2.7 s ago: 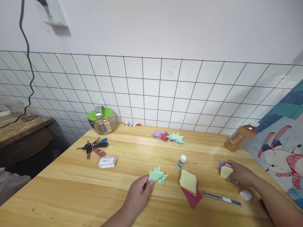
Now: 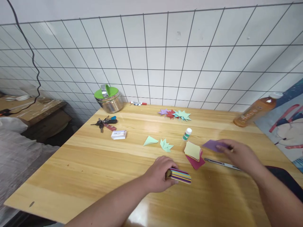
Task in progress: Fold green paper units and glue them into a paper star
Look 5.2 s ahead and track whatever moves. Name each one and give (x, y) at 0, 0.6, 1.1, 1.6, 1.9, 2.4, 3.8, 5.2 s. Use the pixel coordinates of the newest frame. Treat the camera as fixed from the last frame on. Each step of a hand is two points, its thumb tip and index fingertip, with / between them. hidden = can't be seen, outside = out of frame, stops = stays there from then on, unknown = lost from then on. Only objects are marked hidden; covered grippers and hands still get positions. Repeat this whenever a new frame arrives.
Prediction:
thick multicolored paper stack: (180, 176) (182, 177) (185, 171) stops
left hand: (178, 184)/(179, 171) (177, 182)/(180, 164) (177, 177)/(182, 169) (176, 179)/(181, 173) (175, 179)/(180, 174) (173, 180)/(179, 175) (175, 179)/(181, 172) (176, 179)/(180, 174)
right hand: (218, 145)/(214, 143) (192, 178)/(177, 167) (196, 198)/(189, 177) (191, 181)/(184, 178) (189, 178)/(187, 186) (188, 172)/(188, 182) (203, 153)/(208, 143) (200, 152)/(202, 157)

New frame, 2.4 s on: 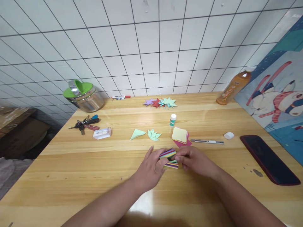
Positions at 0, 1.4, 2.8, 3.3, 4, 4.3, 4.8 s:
left hand: (163, 167)/(168, 162) (165, 166)/(169, 158) (165, 165)/(168, 160) (165, 165)/(169, 159) (165, 165)/(170, 159) (163, 164)/(166, 153) (165, 169)/(165, 151)
right hand: (175, 157)/(176, 166) (189, 136)/(193, 126) (187, 136)/(189, 140) (187, 160)/(180, 156) (189, 136)/(189, 137) (188, 137)/(189, 126) (170, 172)/(173, 150)

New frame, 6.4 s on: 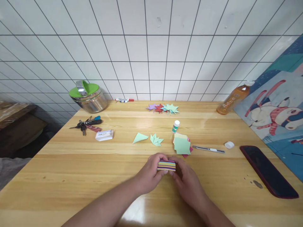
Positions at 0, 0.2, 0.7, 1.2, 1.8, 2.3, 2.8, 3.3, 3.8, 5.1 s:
folded green paper: (140, 137) (140, 137) (140, 137) (140, 137) (141, 137) (143, 136) (163, 153) (163, 149) (163, 150) (162, 152)
thick multicolored paper stack: (167, 165) (166, 164) (210, 123) stops
left hand: (166, 170)/(168, 162) (167, 169)/(165, 158) (161, 157)/(160, 144) (161, 157)/(160, 143) (138, 139)/(133, 136) (136, 138)/(136, 139) (158, 156)/(158, 157) (158, 155)/(159, 158) (159, 156)/(160, 157) (156, 154)/(156, 164)
right hand: (173, 170)/(168, 160) (173, 169)/(169, 160) (212, 121)/(214, 121) (215, 118)/(222, 115) (186, 152)/(180, 147) (162, 161)/(155, 152) (159, 159)/(159, 154) (160, 154)/(161, 151) (161, 153)/(162, 154) (161, 151)/(164, 156)

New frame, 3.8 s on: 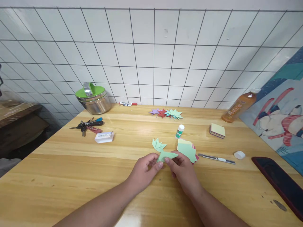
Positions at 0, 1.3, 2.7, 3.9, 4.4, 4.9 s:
folded green paper: (167, 156) (165, 158) (163, 162) (155, 149) (160, 158) (165, 155)
left hand: (162, 162)/(163, 164) (159, 160)/(159, 172) (159, 161)/(158, 163) (155, 154)/(153, 162) (163, 163)/(167, 161) (162, 162)/(161, 168)
right hand: (165, 159)/(166, 160) (165, 157)/(168, 163) (162, 160)/(165, 167) (179, 150)/(179, 153) (162, 161)/(166, 167) (168, 157)/(173, 165)

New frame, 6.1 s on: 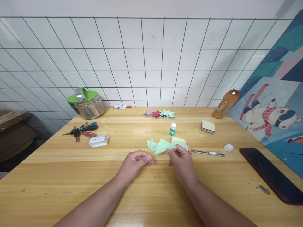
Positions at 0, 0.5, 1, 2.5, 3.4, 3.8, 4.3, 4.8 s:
folded green paper: (163, 146) (160, 149) (163, 147) (156, 156) (152, 156) (153, 156) (159, 154) (159, 150)
left hand: (153, 156)/(152, 160) (153, 158)/(153, 162) (144, 148)/(150, 154) (153, 161)/(156, 164) (152, 159)/(154, 154) (155, 160)/(155, 154) (155, 160)/(156, 162) (155, 163)/(157, 161)
right hand: (168, 148)/(173, 156) (163, 151)/(168, 159) (167, 148)/(170, 155) (163, 157)/(161, 156) (160, 164)/(152, 163) (157, 164)/(152, 165) (159, 155)/(160, 157) (161, 154)/(162, 157)

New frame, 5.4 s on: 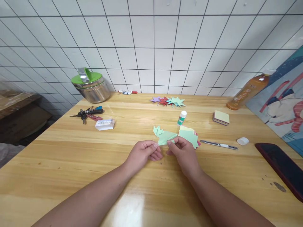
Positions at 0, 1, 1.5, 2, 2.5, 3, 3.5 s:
folded green paper: (166, 138) (163, 141) (165, 141) (160, 139) (155, 134) (168, 140) (168, 139)
left hand: (160, 143)/(160, 152) (162, 147)/(160, 154) (164, 149)/(165, 149) (161, 144)/(161, 145) (157, 141)/(156, 143) (162, 147)/(160, 151) (163, 147)/(162, 147)
right hand: (168, 140)/(172, 146) (166, 143)/(168, 144) (166, 144)/(174, 138) (160, 147)/(162, 147) (179, 134)/(180, 137) (169, 142)/(169, 145) (169, 142)/(169, 145)

